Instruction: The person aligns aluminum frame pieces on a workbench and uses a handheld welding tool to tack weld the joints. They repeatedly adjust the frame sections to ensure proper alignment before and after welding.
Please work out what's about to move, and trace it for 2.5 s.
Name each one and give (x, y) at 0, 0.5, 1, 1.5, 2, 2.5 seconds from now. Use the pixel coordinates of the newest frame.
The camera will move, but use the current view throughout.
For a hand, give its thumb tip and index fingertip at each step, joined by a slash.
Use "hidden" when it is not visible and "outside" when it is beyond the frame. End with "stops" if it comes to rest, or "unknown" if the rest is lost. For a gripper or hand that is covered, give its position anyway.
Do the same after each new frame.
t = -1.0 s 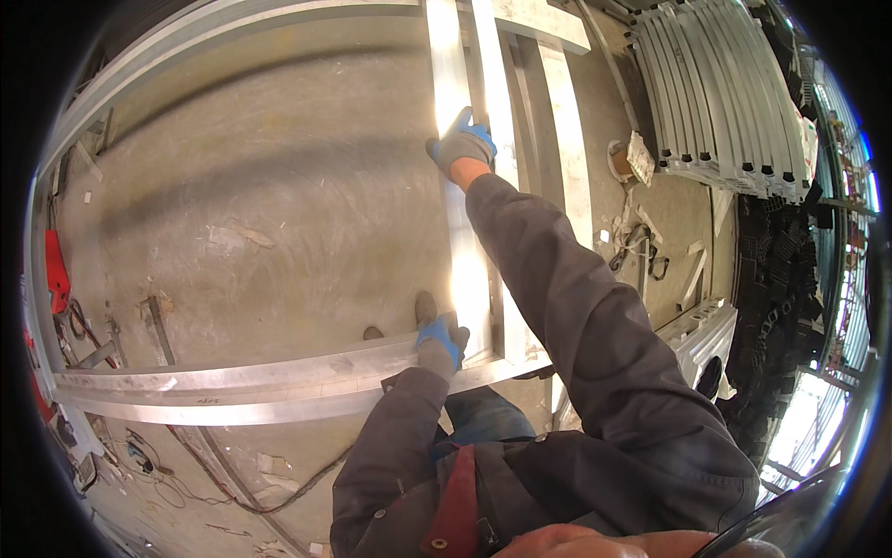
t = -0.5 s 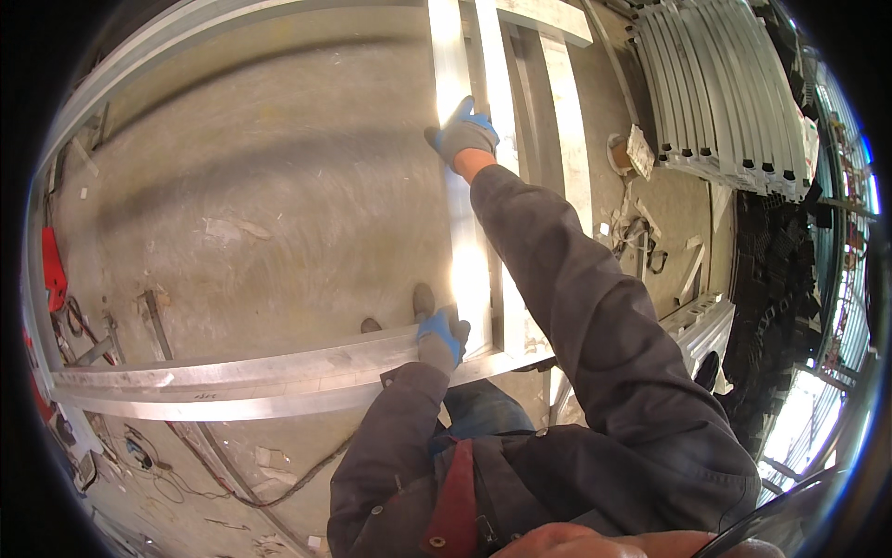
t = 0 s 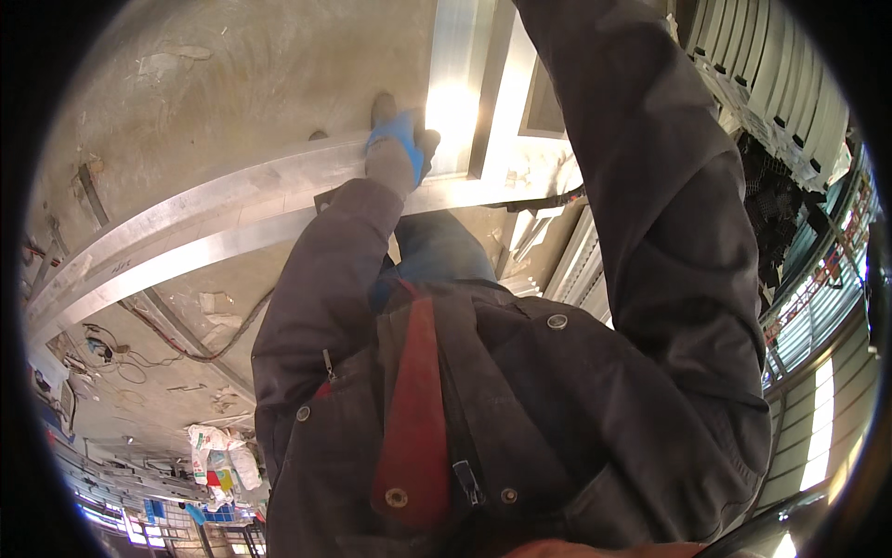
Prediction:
long rectangular aluminum tube: (459, 49) outside outside hidden hidden hidden
left hand: (429, 136)/(419, 128) (428, 133)/(419, 128) (451, 153)/(434, 136) (283, 131)/(415, 63) (467, 528)/(592, 387) outside/(557, 507)
right hand: outside outside outside (438, 271)/(433, 175) (574, 467)/(582, 385) (573, 438)/(577, 390)

